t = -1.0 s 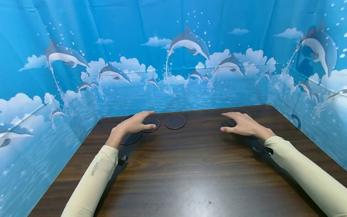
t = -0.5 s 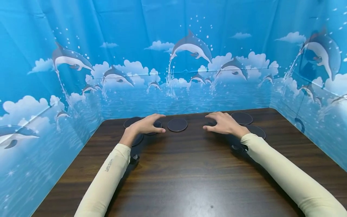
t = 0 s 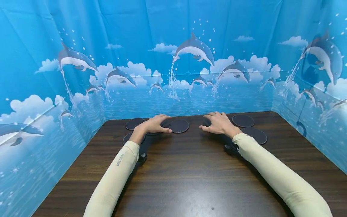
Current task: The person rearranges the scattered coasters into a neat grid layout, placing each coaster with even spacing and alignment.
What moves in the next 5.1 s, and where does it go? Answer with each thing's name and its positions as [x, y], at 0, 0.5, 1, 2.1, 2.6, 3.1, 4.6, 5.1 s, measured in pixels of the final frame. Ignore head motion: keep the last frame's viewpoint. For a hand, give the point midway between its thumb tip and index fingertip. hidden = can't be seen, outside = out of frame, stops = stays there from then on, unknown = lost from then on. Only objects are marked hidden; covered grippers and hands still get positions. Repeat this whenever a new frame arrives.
round black coaster: [179, 127] [179, 127] [179, 127] [178, 127] [178, 126] [178, 127] [189, 137] [186, 139]
left hand: [167, 124] [170, 124] [168, 124] [168, 129] [167, 128] [167, 130] [176, 140] [174, 141]
right hand: [198, 122] [190, 123] [182, 125] [179, 127] [178, 127] [179, 129] [190, 139] [188, 140]

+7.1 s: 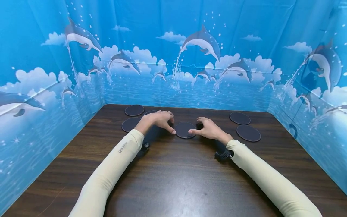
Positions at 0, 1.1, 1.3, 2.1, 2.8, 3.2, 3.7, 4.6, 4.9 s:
round black coaster: [153, 118] [153, 118] [153, 118] [153, 118] [154, 116] [155, 117] [156, 116] [166, 114] [171, 113]
left hand: [170, 128] [150, 116] [149, 116] [147, 117] [145, 118] [146, 118] [147, 117] [158, 115] [163, 114]
right hand: [188, 126] [173, 119] [170, 118] [159, 120] [155, 120] [156, 120] [156, 120] [168, 116] [173, 116]

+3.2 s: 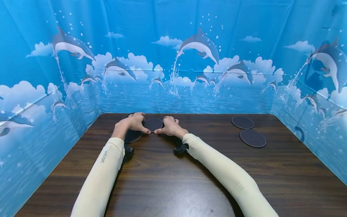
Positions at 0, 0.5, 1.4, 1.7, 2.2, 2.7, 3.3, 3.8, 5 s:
round black coaster: [153, 125] [154, 123] [165, 121] [170, 121] [184, 122] [196, 123] [207, 127] [211, 131] [209, 137]
left hand: [144, 126] [145, 125] [156, 122] [161, 122] [174, 123] [186, 126] [197, 129] [199, 133] [195, 138]
right hand: [154, 127] [155, 128] [166, 124] [172, 123] [185, 125] [198, 126] [211, 128] [214, 135] [212, 139]

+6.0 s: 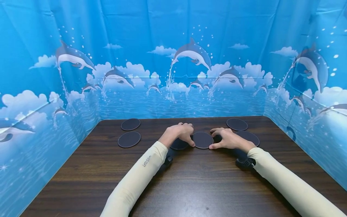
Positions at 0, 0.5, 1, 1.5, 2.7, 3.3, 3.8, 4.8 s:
left hand: [188, 142] [194, 139] [205, 138] [212, 140] [235, 140] [234, 140] [234, 140] [229, 142]
right hand: [206, 142] [212, 139] [223, 139] [239, 138] [251, 140] [249, 140] [248, 140] [245, 140]

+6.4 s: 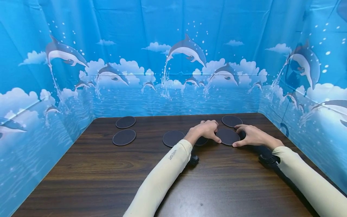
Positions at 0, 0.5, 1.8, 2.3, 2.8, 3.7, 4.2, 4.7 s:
round black coaster: [228, 137] [223, 137] [220, 137] stops
left hand: [214, 139] [210, 139] [207, 137] [206, 137] [207, 138] [208, 137] [214, 128] [219, 121]
right hand: [229, 138] [226, 139] [222, 138] [222, 138] [222, 138] [225, 134] [231, 129] [237, 124]

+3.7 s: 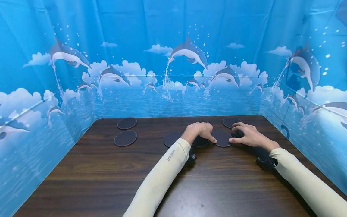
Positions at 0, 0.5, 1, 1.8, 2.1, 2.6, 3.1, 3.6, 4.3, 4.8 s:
left hand: [209, 138] [215, 130] [220, 122] [217, 121] [217, 122] [220, 123] [220, 123] [221, 123] [220, 122] [220, 121]
right hand: [226, 135] [232, 131] [238, 125] [239, 126] unknown

